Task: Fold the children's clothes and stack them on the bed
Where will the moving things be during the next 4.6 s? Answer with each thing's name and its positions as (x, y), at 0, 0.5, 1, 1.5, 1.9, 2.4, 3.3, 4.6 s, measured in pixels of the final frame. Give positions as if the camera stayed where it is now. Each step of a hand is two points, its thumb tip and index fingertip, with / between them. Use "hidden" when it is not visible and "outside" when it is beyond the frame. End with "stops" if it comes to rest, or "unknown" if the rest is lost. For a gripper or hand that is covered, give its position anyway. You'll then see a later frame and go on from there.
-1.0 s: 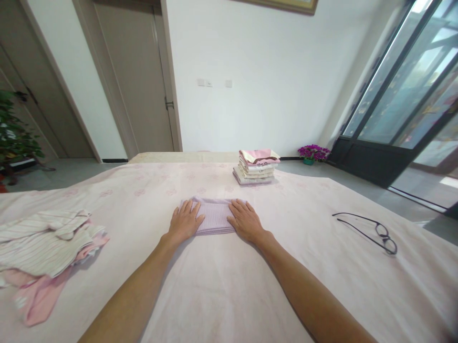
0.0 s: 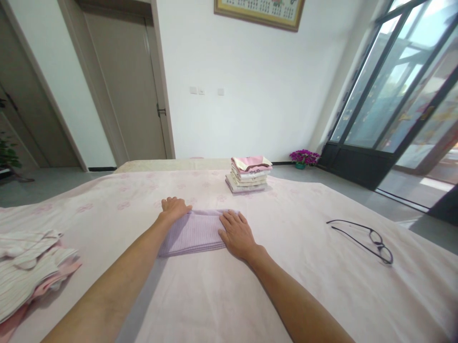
lilac ribbed garment: (201, 232) (201, 232) (201, 232) (201, 232) (201, 232) (201, 232) (197, 233) (225, 222)
left hand: (191, 205)/(183, 208) (188, 203)/(182, 207) (191, 220)/(190, 214) (192, 221)/(190, 212) (192, 220)/(188, 211) (191, 220)/(186, 212) (182, 225)/(172, 212) (217, 213)/(218, 205)
right hand: (220, 230)/(219, 218) (220, 230)/(219, 218) (220, 230)/(219, 217) (207, 224)/(210, 211) (215, 217)/(218, 209) (219, 215)/(221, 214) (205, 234)/(207, 218) (223, 213)/(220, 214)

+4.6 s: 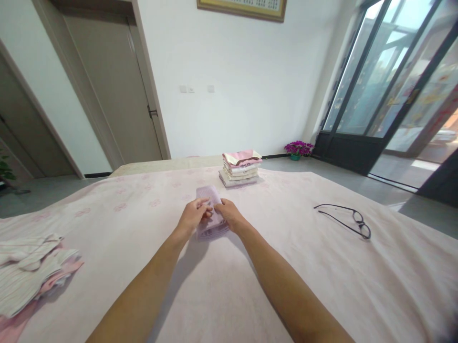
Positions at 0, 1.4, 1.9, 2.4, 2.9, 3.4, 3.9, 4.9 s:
lilac ribbed garment: (212, 212) (219, 215) (218, 214) (212, 209) (202, 214) (196, 174) (200, 177) (207, 182)
left hand: (208, 206)/(209, 198) (204, 213)/(202, 212) (212, 216)/(212, 215) (201, 210)/(205, 206) (183, 214)/(183, 213) (178, 220)/(180, 215) (178, 217)/(182, 214) (180, 220)/(184, 219)
right hand: (214, 205)/(211, 206) (227, 208)/(232, 205) (226, 203)/(230, 211) unknown

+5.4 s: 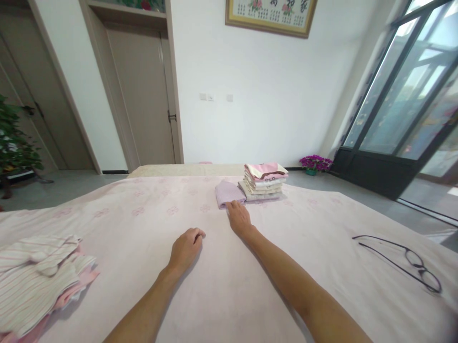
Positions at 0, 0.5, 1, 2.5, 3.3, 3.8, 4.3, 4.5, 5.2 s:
cream striped pants: (40, 273) (40, 273) (40, 273) outside (28, 263) (152, 255) (162, 245) (166, 250) (199, 268)
left hand: (200, 237)/(206, 237) (199, 237)/(205, 238) (199, 237)/(205, 238) (87, 259)/(82, 252) (109, 229)/(107, 219) (216, 287)/(230, 281) (168, 249)/(167, 251) (176, 248)/(176, 247) (136, 242)/(136, 234)
right hand: (233, 210)/(227, 204) (230, 212)/(229, 209) (231, 210)/(229, 201) (236, 252)/(236, 236) (237, 252)/(236, 237) (246, 240)/(241, 233) (234, 265)/(225, 246) (244, 247)/(234, 235) (262, 249)/(263, 253)

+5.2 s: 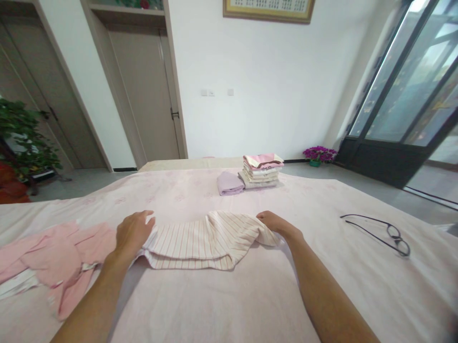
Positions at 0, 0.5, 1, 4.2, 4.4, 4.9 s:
cream striped pants: (204, 241) (201, 242) (210, 238) (234, 236) (235, 234) (238, 231)
left hand: (152, 218)/(151, 214) (145, 232)/(141, 226) (156, 224)/(154, 224) (153, 248)/(145, 257) (150, 219)/(147, 220) (164, 203)/(157, 208)
right hand: (256, 224)/(257, 228) (241, 238)/(237, 229) (265, 203)/(263, 204) (287, 215)/(293, 213) (287, 205)/(289, 208) (274, 203)/(278, 202)

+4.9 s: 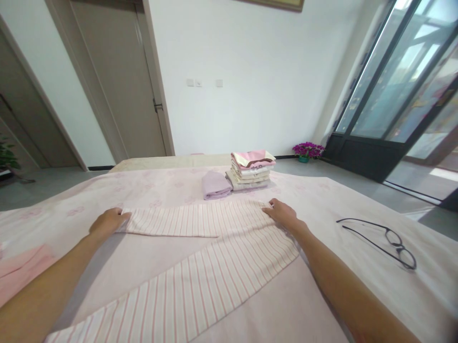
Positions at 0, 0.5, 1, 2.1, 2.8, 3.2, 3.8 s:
left hand: (132, 213)/(123, 220) (141, 203)/(134, 207) (176, 207)/(178, 200) (144, 214)/(141, 206) (141, 332)/(156, 289) unknown
right hand: (265, 208)/(270, 206) (265, 205)/(270, 206) (244, 211)/(242, 202) (250, 215)/(250, 204) (251, 214)/(251, 204) unknown

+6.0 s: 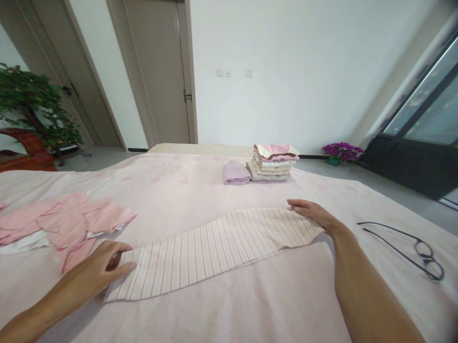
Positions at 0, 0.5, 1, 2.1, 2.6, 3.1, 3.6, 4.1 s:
cream striped pants: (218, 246) (214, 223) (218, 211) stops
left hand: (132, 258)/(131, 252) (139, 204)/(136, 204) (152, 195)/(146, 192) (150, 196)/(146, 195) (158, 199)/(158, 194) (179, 220)/(181, 220) (176, 221)/(179, 223) (174, 213)/(175, 215)
right hand: (295, 209)/(290, 203) (288, 199)/(292, 203) (285, 203)/(283, 203) (293, 203)/(291, 199) (274, 209)/(270, 209) (270, 223)/(266, 224) (276, 227)/(269, 229) (275, 219)/(272, 220)

